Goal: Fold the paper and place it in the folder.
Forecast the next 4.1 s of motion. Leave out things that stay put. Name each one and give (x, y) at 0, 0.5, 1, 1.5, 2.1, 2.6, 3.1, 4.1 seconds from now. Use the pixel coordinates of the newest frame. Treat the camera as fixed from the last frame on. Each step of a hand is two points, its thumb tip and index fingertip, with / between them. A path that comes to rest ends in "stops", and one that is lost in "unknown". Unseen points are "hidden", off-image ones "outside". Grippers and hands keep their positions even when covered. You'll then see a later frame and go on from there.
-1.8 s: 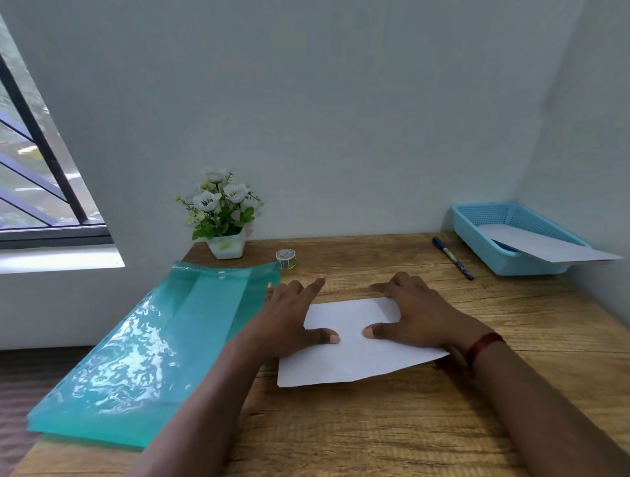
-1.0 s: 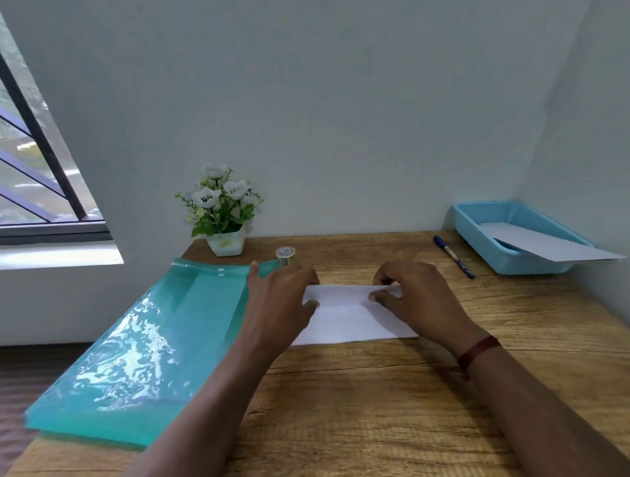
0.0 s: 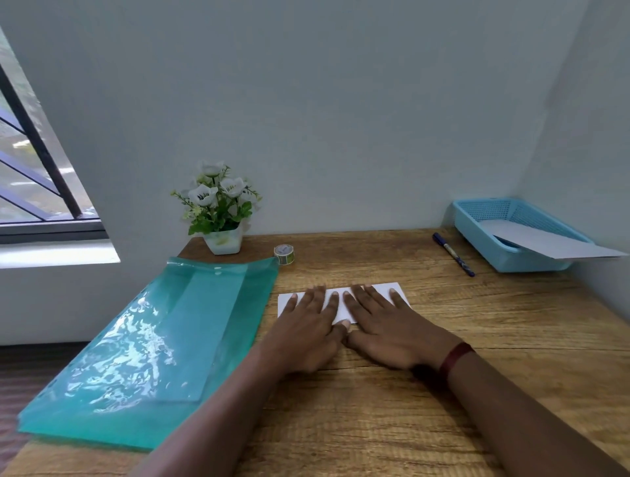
green translucent plastic folder: (169, 341) (169, 341) (169, 341) (165, 339) (151, 359) (109, 395) (153, 379) (146, 312)
long white envelope: (195, 327) (195, 327) (195, 327) (172, 325) (156, 347) (142, 450) (162, 386) (165, 325)
left hand: (344, 322)/(334, 287) (329, 319)/(316, 287) (304, 317)/(313, 286) (248, 296)/(250, 285) (244, 319)/(240, 290) (214, 348)/(208, 306) (130, 324)/(116, 339) (114, 189)/(115, 219)
right hand: (344, 330)/(345, 291) (365, 310)/(379, 281) (367, 311)/(381, 280) (341, 320)/(334, 280) (311, 339)/(300, 303) (214, 345)/(205, 325) (222, 295)/(219, 300) (265, 221)/(262, 218)

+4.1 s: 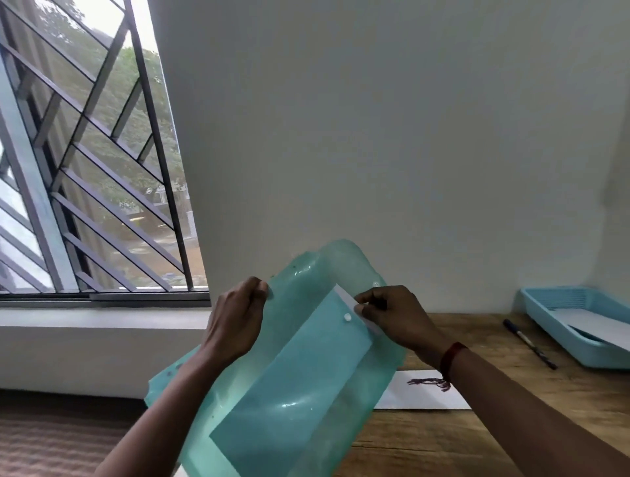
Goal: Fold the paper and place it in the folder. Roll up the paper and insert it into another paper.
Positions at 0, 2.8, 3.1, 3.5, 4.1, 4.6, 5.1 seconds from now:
green translucent plastic folder: (281, 374) hidden hidden hidden (264, 419) stops
long white envelope: (293, 386) hidden hidden hidden (428, 350) (400, 363) (397, 366)

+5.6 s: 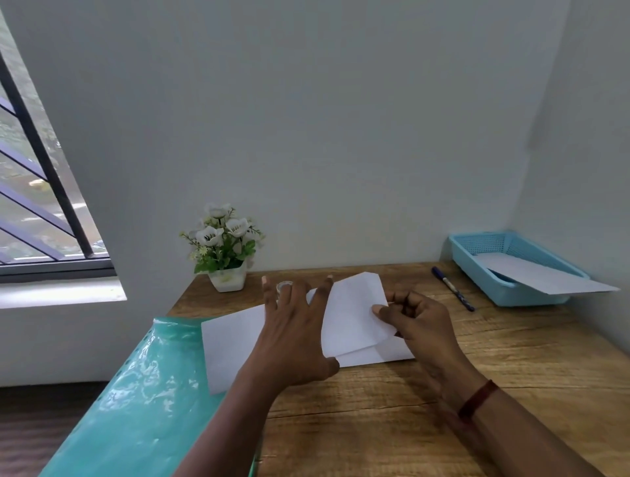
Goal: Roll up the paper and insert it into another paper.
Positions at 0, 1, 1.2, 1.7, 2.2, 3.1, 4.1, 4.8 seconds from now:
folded white paper sheet: (362, 356) (362, 356) (362, 356) (343, 347) (348, 348) (437, 294) (433, 303) (492, 292)
long white envelope: (298, 332) (303, 322) (281, 320) (281, 324) (286, 322) (287, 319) (293, 324) (302, 314)
left hand: (343, 356)/(328, 268) (332, 346)/(332, 282) (309, 340)/(306, 280) (305, 339)/(295, 276) (305, 343)/(298, 276) (306, 350)/(298, 272) (317, 344)/(325, 286) (308, 331)/(336, 310)
right hand: (375, 304)/(382, 296) (379, 297)/(370, 304) (405, 283)/(401, 292) (352, 370)/(351, 316) (355, 377)/(352, 315) (444, 272)/(445, 275) (438, 273)/(438, 278) (460, 350)/(428, 317)

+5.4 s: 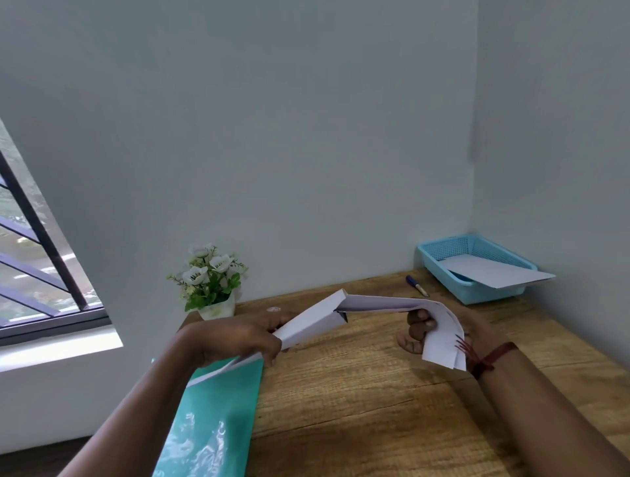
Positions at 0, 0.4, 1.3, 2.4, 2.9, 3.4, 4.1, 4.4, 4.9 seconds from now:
folded white paper sheet: (414, 303) (406, 306) (391, 312) (374, 312) hidden hidden hidden hidden hidden
long white envelope: (276, 341) (262, 341) (266, 347) (277, 359) (288, 358) (290, 356) (337, 361) (335, 357) (343, 337)
left hand: (279, 364)/(310, 332) (266, 364)/(298, 327) (265, 358)/(296, 347) (285, 353)/(320, 359) (297, 351)/(332, 354) (302, 360)/(336, 352) (329, 274)/(337, 263) (319, 248)/(336, 233) (322, 239)/(316, 215)

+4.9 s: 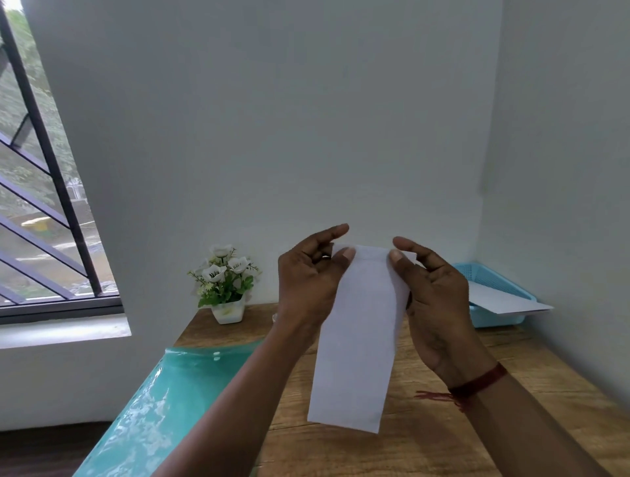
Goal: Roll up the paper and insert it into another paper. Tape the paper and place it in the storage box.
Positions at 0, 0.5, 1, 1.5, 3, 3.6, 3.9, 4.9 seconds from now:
long white envelope: (359, 339) (367, 366) (373, 386) (377, 393) (357, 390) stops
small roll of sticker tape: (283, 319) (283, 319) (283, 319) (283, 319) (283, 319) (297, 313) (304, 310) (332, 336)
left hand: (349, 251)/(346, 229) (334, 282)/(336, 300) (298, 369)/(294, 372) (321, 388)/(329, 370) (288, 319)/(288, 321) (292, 316)/(284, 314) (308, 313)/(307, 311) (330, 322)/(334, 335)
right hand: (393, 255)/(397, 237) (340, 327)/(333, 305) (322, 397)/(330, 353) (322, 406)/(333, 368) (351, 346)/(342, 326) (362, 340)/(351, 330) (367, 333)/(355, 324) (343, 346)/(340, 325)

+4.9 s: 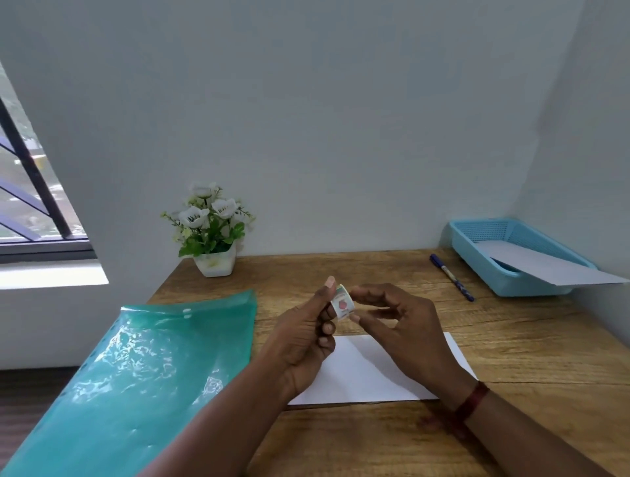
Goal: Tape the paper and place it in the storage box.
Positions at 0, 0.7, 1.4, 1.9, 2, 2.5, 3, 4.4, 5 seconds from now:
small roll of sticker tape: (340, 302) (350, 306) (358, 306) (357, 305) (358, 305) (355, 301) (357, 304) (359, 307) (339, 291)
left hand: (339, 285)/(342, 301) (338, 287)/(344, 298) (355, 314)/(361, 311) (360, 313)/(362, 308) (360, 314)/(362, 310) (356, 311)/(351, 305) (359, 314)/(354, 310) (354, 303)/(353, 314) (332, 290)/(335, 298)
right hand: (354, 315)/(351, 288) (366, 308)/(351, 291) (372, 297)/(362, 285) (368, 303)/(363, 291) (370, 301)/(365, 290) (372, 298)/(366, 297) (371, 300)/(365, 294) (371, 299)/(369, 293) (385, 289)/(382, 276)

